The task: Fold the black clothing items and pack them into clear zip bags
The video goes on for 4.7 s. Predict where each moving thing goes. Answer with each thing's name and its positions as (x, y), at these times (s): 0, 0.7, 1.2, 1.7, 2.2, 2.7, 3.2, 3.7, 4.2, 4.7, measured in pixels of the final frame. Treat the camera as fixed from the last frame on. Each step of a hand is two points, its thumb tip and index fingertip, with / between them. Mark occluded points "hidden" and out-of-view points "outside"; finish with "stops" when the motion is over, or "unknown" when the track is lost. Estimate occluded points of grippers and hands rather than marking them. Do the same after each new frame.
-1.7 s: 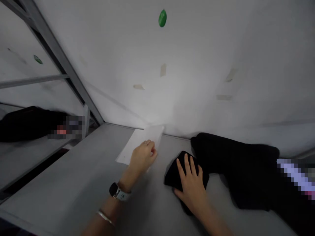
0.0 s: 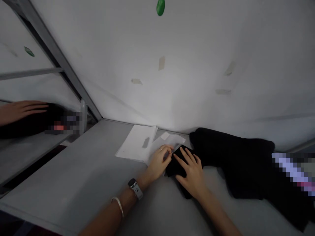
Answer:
folded black garment: (181, 167) (186, 164) (185, 165) (184, 167) (182, 157) (178, 153) (180, 167) (172, 183) (167, 186) (168, 182)
clear zip bag: (166, 147) (169, 144) (169, 145) (167, 146) (169, 143) (171, 140) (163, 175) (151, 194) (146, 193) (148, 192)
left hand: (170, 155)/(172, 157) (168, 161)/(173, 160) (171, 162)/(175, 152) (171, 160)/(177, 151) (173, 163)/(181, 153) (167, 160)/(171, 147) (162, 144)/(165, 142) (163, 151)/(160, 158) (166, 152)/(163, 159) (164, 149)/(163, 155)
right hand: (181, 173)/(174, 155) (179, 163)/(181, 149) (177, 168)/(186, 149) (180, 172)/(178, 154) (179, 159)/(183, 145) (176, 154)/(183, 147) (182, 174)/(181, 165) (174, 197)/(171, 183) (166, 200)/(164, 184) (167, 194)/(164, 165)

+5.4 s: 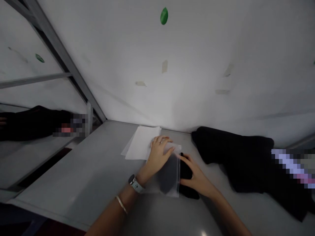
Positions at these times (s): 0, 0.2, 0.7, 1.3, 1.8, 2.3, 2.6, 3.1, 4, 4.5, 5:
folded black garment: (179, 176) (193, 164) (188, 167) (183, 160) (182, 156) (184, 155) (186, 155) (179, 153) (179, 148) stops
clear zip bag: (161, 170) (183, 149) (183, 146) (179, 145) (180, 144) (181, 145) (183, 146) (180, 144) stops
left hand: (172, 147)/(173, 143) (187, 164)/(183, 157) (178, 161)/(183, 159) (179, 159)/(183, 157) (175, 155)/(180, 152) (174, 156)/(175, 159) (176, 156)/(177, 159) (169, 151)/(173, 151) (169, 158)/(171, 152) (166, 152)/(170, 147) (171, 152)/(170, 149)
right hand: (179, 180)/(177, 156) (188, 166)/(195, 151) (191, 182)/(189, 162) (188, 160)/(185, 151) (188, 156)/(188, 147) (198, 155)/(197, 153) (199, 153)/(197, 149) (185, 158)/(185, 144) (186, 150)/(186, 141) (189, 157)/(187, 142) (194, 154)/(187, 143)

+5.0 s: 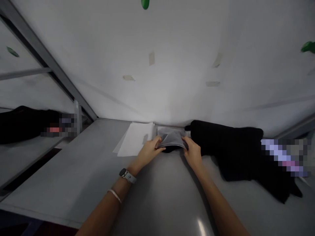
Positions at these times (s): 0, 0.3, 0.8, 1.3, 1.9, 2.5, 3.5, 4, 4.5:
folded black garment: (172, 142) (173, 142) (170, 141) (168, 141) (170, 137) (171, 142) (167, 141) (178, 144) (179, 145)
clear zip bag: (172, 138) (173, 137) (170, 137) (168, 141) (170, 140) (171, 144) (170, 144) (179, 144) (180, 146)
left hand: (163, 148)/(162, 144) (162, 149)/(162, 145) (153, 145)/(157, 141) (154, 141)/(153, 135) (170, 146)/(162, 139) (170, 147)/(165, 148) (190, 134)/(192, 134) (182, 135)/(180, 136) (179, 148)/(179, 140)
right hand: (187, 149)/(180, 138) (186, 146)/(181, 138) (180, 148)/(180, 139) (183, 148)/(184, 141) (189, 139)/(187, 138) (190, 140)/(189, 144) (192, 136)/(193, 136) (195, 134)/(196, 135) (191, 140)/(193, 137)

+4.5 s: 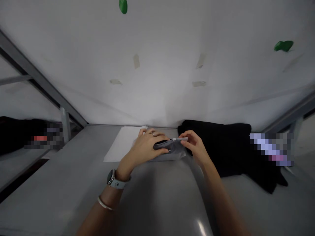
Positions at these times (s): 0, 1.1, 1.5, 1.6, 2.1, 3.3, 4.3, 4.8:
folded black garment: (169, 147) (166, 151) (167, 153) (168, 152) stops
clear zip bag: (170, 148) (166, 153) (167, 154) (168, 153) stops
left hand: (169, 150)/(170, 142) (171, 147)/(170, 145) (171, 147)/(171, 146) (170, 148)/(169, 145) (167, 158)/(167, 149) (169, 151)/(172, 145) (170, 146)/(170, 145) (167, 149)/(168, 150)
right hand: (181, 141)/(183, 138) (175, 143)/(174, 147) (173, 145)/(173, 148) (174, 144)/(174, 147) (178, 144)/(178, 147) (176, 143)/(172, 147) stops

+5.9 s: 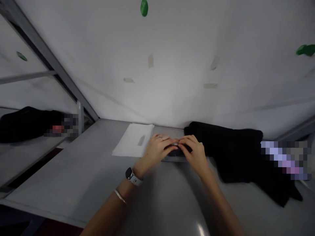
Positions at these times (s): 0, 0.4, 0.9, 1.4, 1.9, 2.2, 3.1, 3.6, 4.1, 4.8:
folded black garment: (176, 151) (177, 150) (176, 149) (173, 143) (173, 144) (172, 143) (116, 134) (116, 131) (112, 132) (112, 132)
clear zip bag: (176, 152) (177, 150) (176, 149) (173, 143) (174, 145) (173, 144) (114, 134) (114, 132) (111, 132) (111, 132)
left hand: (177, 145)/(177, 143) (171, 141)/(169, 142) (167, 140)/(167, 135) (170, 143)/(169, 136) (168, 141)/(168, 134) (166, 138)/(166, 132) (107, 145)/(119, 129) (112, 139)/(121, 125) (149, 136)/(156, 132) (187, 122)/(189, 123)
right hand: (180, 143)/(177, 146) (185, 142)/(183, 146) (179, 155)/(181, 141) (176, 146)/(188, 127) (179, 146)/(179, 140) (181, 144)/(180, 139) (183, 146)/(178, 144) (208, 139)/(209, 131) (220, 140)/(220, 138) (228, 138)/(226, 136)

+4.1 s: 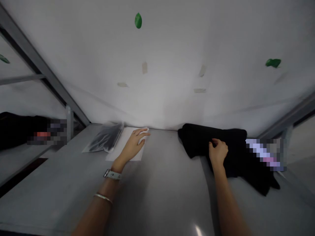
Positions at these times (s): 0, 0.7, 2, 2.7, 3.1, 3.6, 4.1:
black garment: (226, 151) (229, 148) (175, 150) (174, 169) (174, 167) (187, 164) (186, 163)
left hand: (144, 140)/(151, 135) (181, 124)/(182, 125) (132, 138)/(137, 136) (137, 162)/(137, 156) (140, 154)/(136, 161) (169, 158)/(171, 153) (160, 149)/(157, 143)
right hand: (211, 140)/(211, 139) (218, 138)/(216, 136) (204, 137)/(203, 138) (175, 180)/(171, 159) (151, 180)/(153, 158) (177, 151)/(172, 147) (173, 152)/(171, 150)

